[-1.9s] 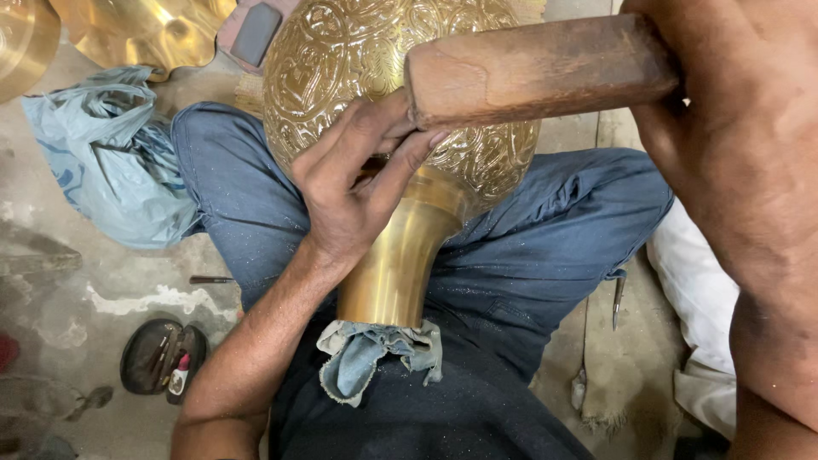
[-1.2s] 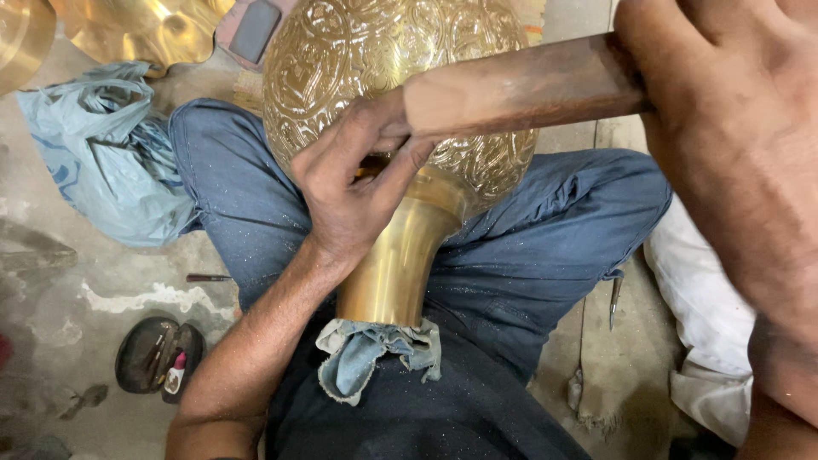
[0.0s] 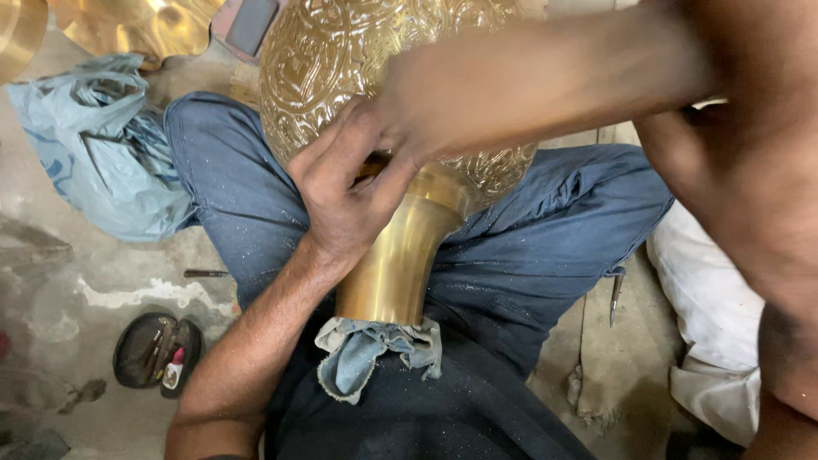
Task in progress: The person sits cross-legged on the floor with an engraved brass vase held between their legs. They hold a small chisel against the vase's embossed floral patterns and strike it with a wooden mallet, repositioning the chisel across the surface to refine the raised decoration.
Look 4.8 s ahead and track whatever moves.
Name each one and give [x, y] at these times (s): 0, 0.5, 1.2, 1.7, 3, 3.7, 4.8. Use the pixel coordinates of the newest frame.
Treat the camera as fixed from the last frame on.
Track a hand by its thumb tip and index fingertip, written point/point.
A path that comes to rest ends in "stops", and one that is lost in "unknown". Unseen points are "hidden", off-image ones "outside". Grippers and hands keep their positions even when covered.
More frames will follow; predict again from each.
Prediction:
wooden mallet: [556, 79] [586, 79] [553, 81] [555, 83] [531, 119] [543, 106] [545, 114]
small metal chisel: [417, 116] [419, 120] hidden hidden hidden hidden [416, 145]
left hand: [425, 137]/[399, 102] [427, 137]/[412, 108] [432, 143]/[414, 108] [428, 137]/[415, 103] [410, 151]/[409, 127] [424, 147]/[418, 114] [418, 150]/[408, 116]
right hand: [667, 88]/[660, 71] [676, 86]/[660, 59] [695, 94]/[683, 50] [626, 61]/outside [658, 126]/[653, 80] [668, 121]/[655, 80] [633, 97]/[640, 55]

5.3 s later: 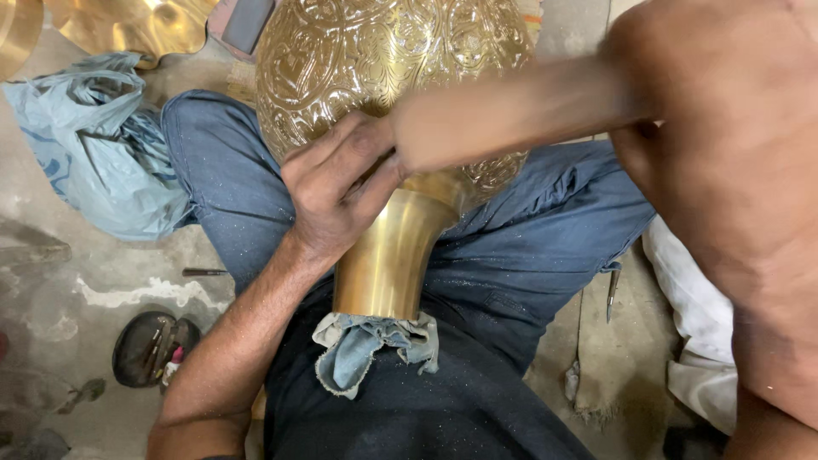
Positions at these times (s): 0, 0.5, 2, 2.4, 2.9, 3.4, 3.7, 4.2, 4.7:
wooden mallet: [524, 111] [593, 62] [576, 71] [525, 115] [524, 120] [553, 128] [553, 42] [550, 107] [538, 137]
small metal chisel: [414, 140] [416, 139] [420, 146] [419, 147] [418, 148] [418, 149] [304, 86] [446, 135] [437, 134]
left hand: [407, 150]/[402, 121] [415, 155]/[403, 127] [416, 152]/[410, 126] [400, 155]/[391, 132] [401, 151]/[397, 127] [412, 152]/[402, 132] [332, 89]/[294, 73] [432, 156]/[445, 118] [426, 152]/[430, 116]
right hand: [643, 118]/[635, 72] [647, 110]/[628, 77] [650, 114]/[638, 87] [657, 119]/[636, 79] [655, 118]/[631, 77] [635, 109]/[644, 77] [620, 87]/[629, 61] [543, 162]/[579, 134] [565, 175]/[584, 122]

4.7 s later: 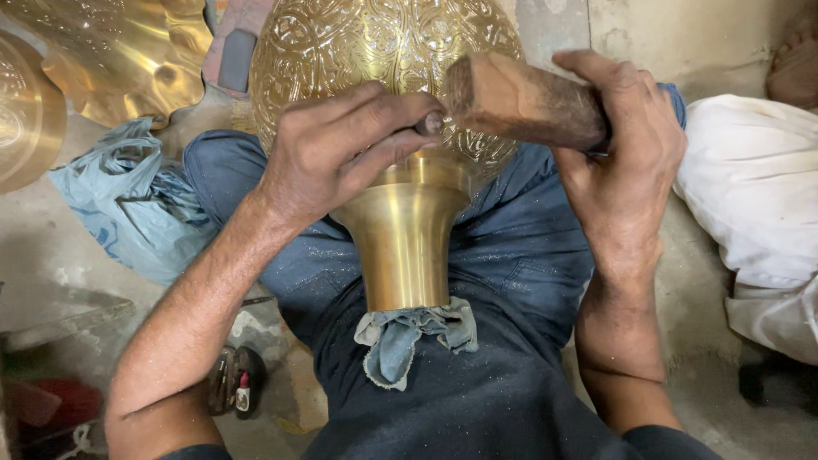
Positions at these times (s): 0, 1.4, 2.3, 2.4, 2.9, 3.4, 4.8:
wooden mallet: [530, 102] [543, 103] [713, 104] [529, 114] [658, 80] [553, 105] [555, 127]
small metal chisel: [429, 124] [438, 130] [447, 120] [434, 125] [450, 120] [452, 121] [461, 126]
left hand: [424, 144]/[419, 109] [431, 146]/[435, 102] [422, 142]/[433, 105] [423, 142]/[433, 102] [430, 140]/[442, 99] [433, 145]/[445, 104] [444, 144]/[458, 106]
right hand: [566, 133]/[572, 77] [572, 99]/[612, 47] [608, 80]/[671, 36] [581, 84]/[631, 49] [589, 99]/[638, 64] [578, 105]/[604, 87] [567, 122]/[591, 105]

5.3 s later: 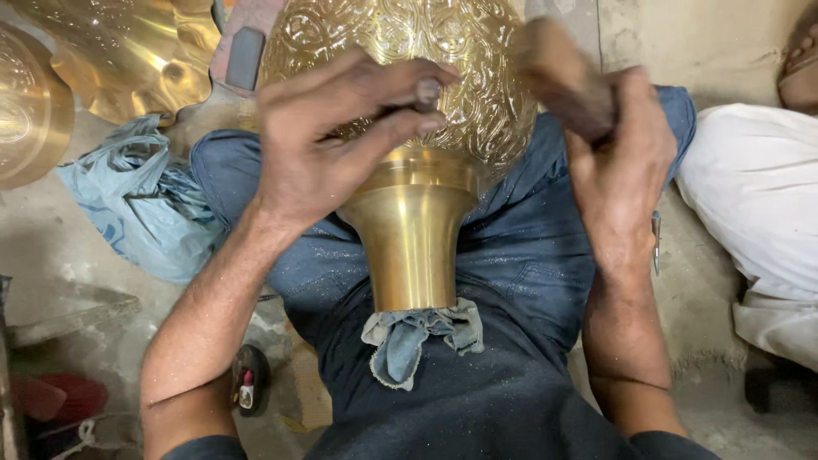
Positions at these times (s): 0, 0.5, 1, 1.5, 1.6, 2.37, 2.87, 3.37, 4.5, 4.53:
wooden mallet: [569, 79] [537, 63] [654, 38] [679, 34] [535, 75] [603, 55] [529, 95] [535, 81] hidden hidden
small metal chisel: [426, 93] [432, 102] [435, 93] [436, 90] [425, 100] [435, 92] [427, 105] [427, 85] [380, 75] [379, 74]
left hand: [417, 122]/[421, 87] [433, 125]/[426, 82] [436, 121]/[428, 70] [435, 117]/[423, 74] [433, 121]/[422, 73] [437, 118]/[426, 69] [429, 117]/[429, 73] [414, 104]/[412, 73] [405, 93]/[366, 57] [405, 93]/[367, 57]
right hand: [574, 129]/[603, 99] [571, 99]/[591, 52] [640, 93]/[648, 49] [595, 85]/[626, 22] [614, 97]/[620, 45] [637, 63]/[664, 37] [602, 109]/[622, 73] [594, 109]/[622, 72] unknown

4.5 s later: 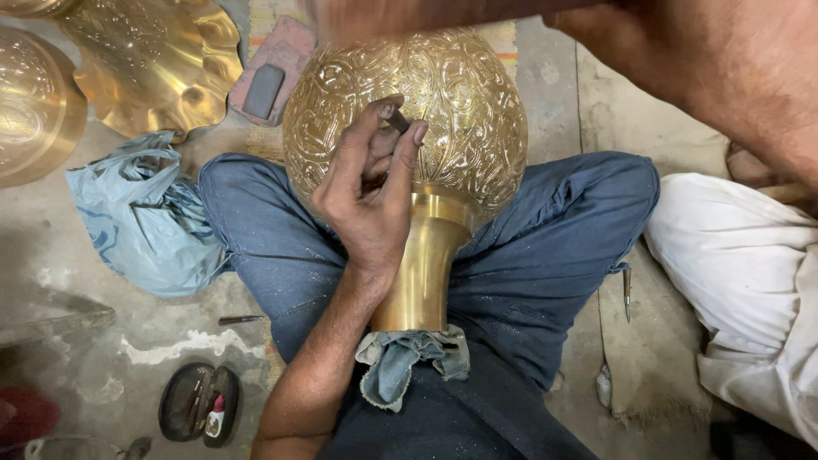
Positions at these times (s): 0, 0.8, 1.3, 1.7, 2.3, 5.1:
wooden mallet: hidden [464, 28] [451, 43] [471, 30] [479, 72] [490, 89]

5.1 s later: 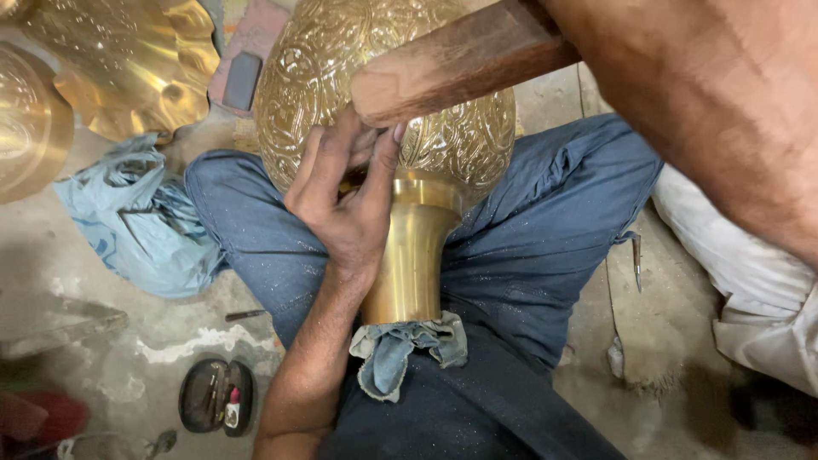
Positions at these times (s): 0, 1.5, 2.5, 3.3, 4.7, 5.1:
wooden mallet: [467, 61] [615, 9] [552, 44] [499, 94] [619, 31] [559, 92]
small metal chisel: hidden [429, 67] [432, 103] [416, 118] [426, 101] [424, 110]
left hand: [396, 131]/[361, 101] [425, 107]/[432, 54] [419, 140]/[425, 97] [409, 138]/[414, 103] [413, 134]/[421, 90] [407, 141]/[415, 96]
right hand: [569, 47]/[586, 14] [552, 46]/[589, 24] [529, 84]/[567, 50] [540, 91]/[553, 62] [544, 85]/[558, 64] [562, 96]/[570, 71]

